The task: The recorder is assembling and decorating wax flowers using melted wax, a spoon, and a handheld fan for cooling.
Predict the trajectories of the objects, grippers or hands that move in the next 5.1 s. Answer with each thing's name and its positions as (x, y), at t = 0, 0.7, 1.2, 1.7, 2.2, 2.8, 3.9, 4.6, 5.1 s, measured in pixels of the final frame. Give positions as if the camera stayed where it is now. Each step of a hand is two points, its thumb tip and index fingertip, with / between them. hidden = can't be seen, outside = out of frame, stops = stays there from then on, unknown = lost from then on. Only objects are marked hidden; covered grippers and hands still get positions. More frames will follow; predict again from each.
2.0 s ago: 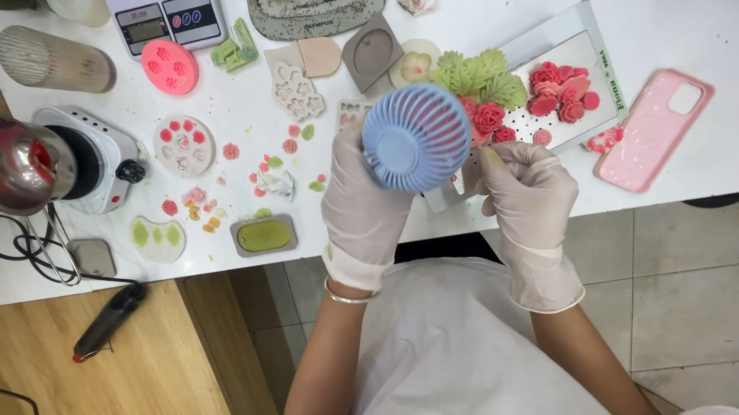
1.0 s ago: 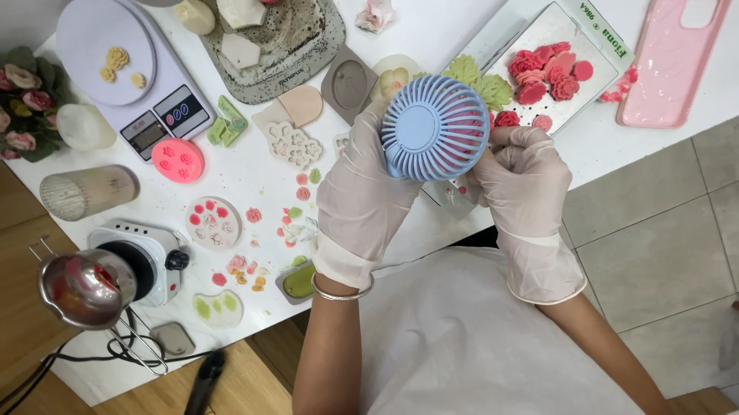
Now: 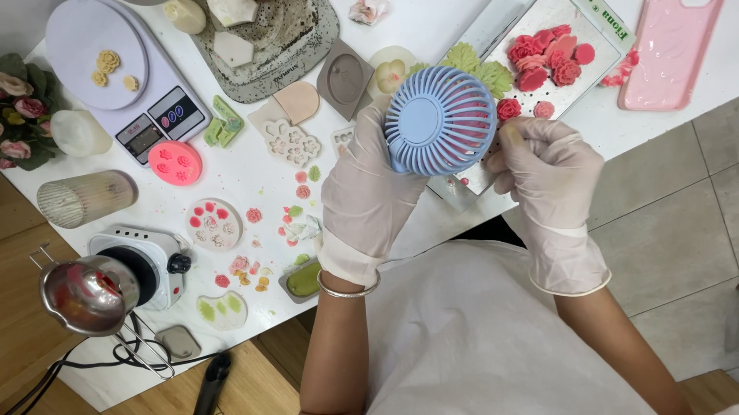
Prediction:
blue handheld fan: (440, 122) (441, 122) (443, 120) (446, 121) (445, 121) (443, 119) (422, 139) (432, 182) (431, 180)
left hand: (432, 161)/(391, 97) (436, 160)/(390, 97) (436, 159)/(390, 92) (438, 159)/(390, 92) (435, 161)/(390, 104) (438, 159)/(390, 102) (433, 176)/(381, 149) (461, 201)/(406, 191) (454, 203)/(404, 197)
right hand: (505, 126)/(504, 127) (473, 133)/(484, 131) (503, 143)/(509, 135) (481, 152)/(486, 133) (475, 147)/(483, 136) (492, 149)/(511, 151) (503, 154)/(507, 147) (483, 143)/(471, 120) (491, 142)/(479, 126)

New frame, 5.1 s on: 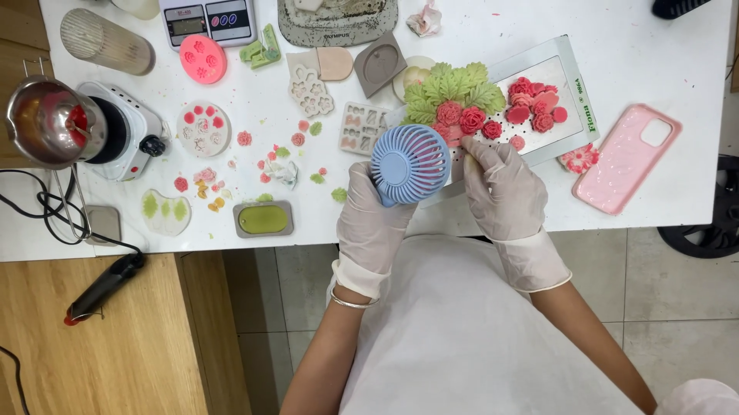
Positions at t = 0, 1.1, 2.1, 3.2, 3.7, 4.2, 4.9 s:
blue handheld fan: (410, 166) (515, 191) (482, 158) (570, 210) (592, 199) (595, 195) (593, 188)
left hand: (419, 194)/(382, 171) (413, 268)/(425, 233) (254, 206)/(258, 191) (523, 157)/(526, 132) (555, 150)/(559, 123) (576, 117)/(568, 115) (496, 150)/(481, 141)
right hand: (468, 159)/(465, 141) (474, 201)/(496, 193) (451, 171)/(486, 162) (525, 218)/(551, 206) (551, 211)/(575, 196) (552, 208)/(576, 192) (546, 201)/(573, 185)

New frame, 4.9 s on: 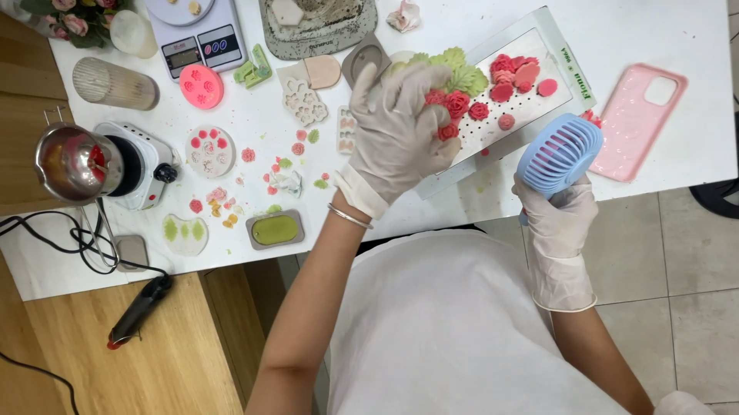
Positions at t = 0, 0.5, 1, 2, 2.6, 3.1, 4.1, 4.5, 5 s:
blue handheld fan: (558, 159) (541, 156) (526, 157) (461, 225) (392, 194) (400, 185) (387, 182) (382, 181) (377, 177)
small red wax rose: (448, 130) (441, 128) (435, 124) (417, 124) (417, 124) (417, 124) (417, 124) (441, 121) (432, 125)
left hand: (452, 134)/(434, 127) (443, 134)/(423, 129) (443, 150)/(421, 117) (272, 237)/(262, 225) (182, 239)/(168, 226) (174, 237)/(161, 227) (403, 164)/(388, 129) (445, 139)/(429, 112) (439, 137)/(418, 121)
right hand: (514, 178)/(539, 159) (501, 178)/(526, 159) (495, 179)/(521, 150) (443, 242)/(498, 218) (397, 227)/(417, 181) (404, 218)/(421, 173) (412, 211)/(414, 200) (416, 209)/(415, 194) (406, 207)/(400, 187)

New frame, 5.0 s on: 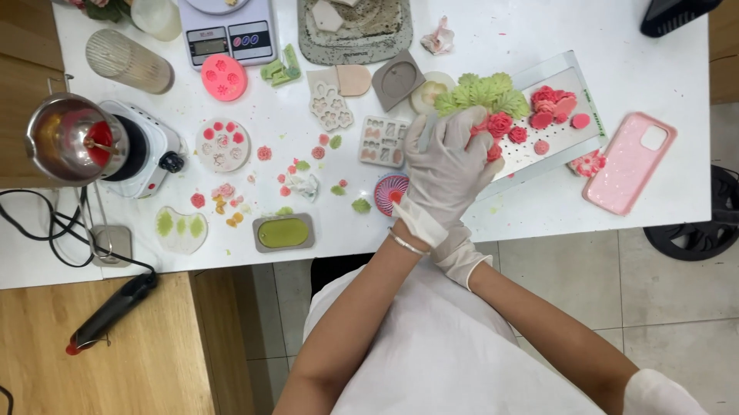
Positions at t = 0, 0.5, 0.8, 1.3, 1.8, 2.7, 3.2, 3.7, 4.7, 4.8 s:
blue handheld fan: (393, 196) (414, 209) stops
long gold spoon: (98, 146) (98, 146) (98, 146) (71, 162) (118, 162) (127, 160) (166, 156) (472, 195) (575, 193) (576, 195)
small red wax rose: (493, 151) (271, 235) (137, 289) (115, 303) (111, 291) (106, 295) (124, 278) (253, 247) (390, 248) (395, 248)
left hand: (496, 163)/(481, 146) (277, 245)/(268, 232) (147, 297)/(137, 284) (124, 308)/(111, 300) (122, 298)/(106, 289) (118, 302)/(101, 292) (135, 286)/(120, 272) (260, 261)/(248, 243) (401, 262)/(384, 242) (404, 260)/(388, 240)
right hand: (417, 229)/(412, 209) (364, 209)/(367, 183) (156, 200)/(162, 148) (65, 160)/(70, 149) (111, 146)/(117, 151) (123, 140)/(126, 149) (178, 140)/(173, 144) (516, 209)/(496, 203) (624, 200)/(601, 200) (619, 203)/(599, 202)

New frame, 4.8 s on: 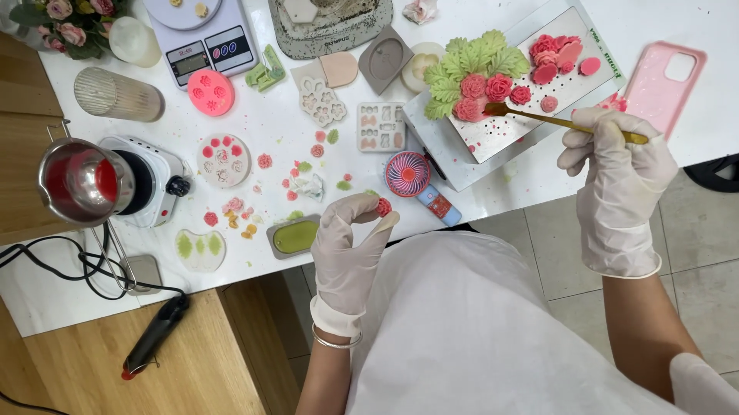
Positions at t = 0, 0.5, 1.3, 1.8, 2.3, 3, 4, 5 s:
long gold spoon: (563, 122) (556, 127) (126, 174) (109, 179) (106, 177) (429, 164) (554, 149) (602, 150)
small red wax rose: (383, 207) (432, 188) (250, 264) (176, 299) (183, 284) (278, 242) (360, 239) (477, 148)
left hand: (395, 218)/(376, 200) (444, 203)/(424, 180) (212, 295)/(192, 288) (122, 334)/(102, 331) (126, 318)/(109, 312) (257, 268)/(241, 253) (372, 254)/(354, 237) (490, 164)/(474, 148)
right hand: (609, 121)/(590, 125) (590, 133)/(580, 134) (149, 150)/(148, 153) (113, 154)/(114, 163) (122, 146)/(120, 156) (487, 157)/(463, 164) (614, 155)/(587, 160) (684, 191)/(643, 180)

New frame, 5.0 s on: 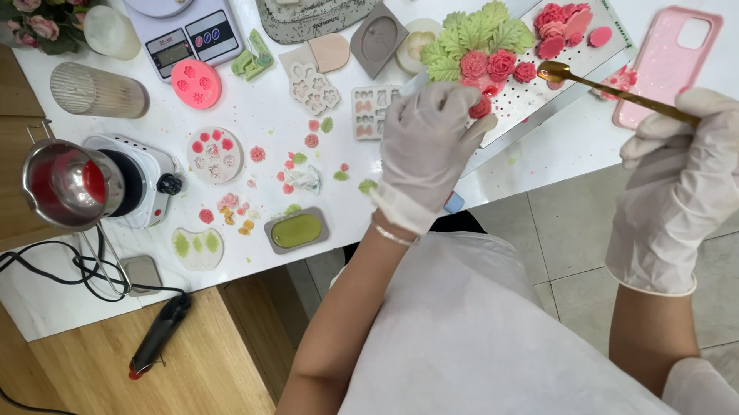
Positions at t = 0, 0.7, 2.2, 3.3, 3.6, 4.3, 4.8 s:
long gold spoon: (624, 96) (656, 106) (668, 113) (180, 194) (74, 211) (95, 202) (95, 202)
small red wax rose: (479, 107) (477, 100) (473, 99) (526, 66) (526, 66) hidden hidden
left hand: (491, 122)/(472, 105) (497, 109)/(482, 84) (500, 132)/(487, 96) (257, 273)/(234, 268) (182, 323)/(162, 325) (214, 248)/(199, 235) (246, 157)/(192, 133)
right hand: (725, 135)/(674, 127) outside/(706, 145) outside/(700, 186) (217, 172)/(208, 173) (89, 200)/(88, 197) (218, 220)/(216, 198) (348, 203)/(344, 194)

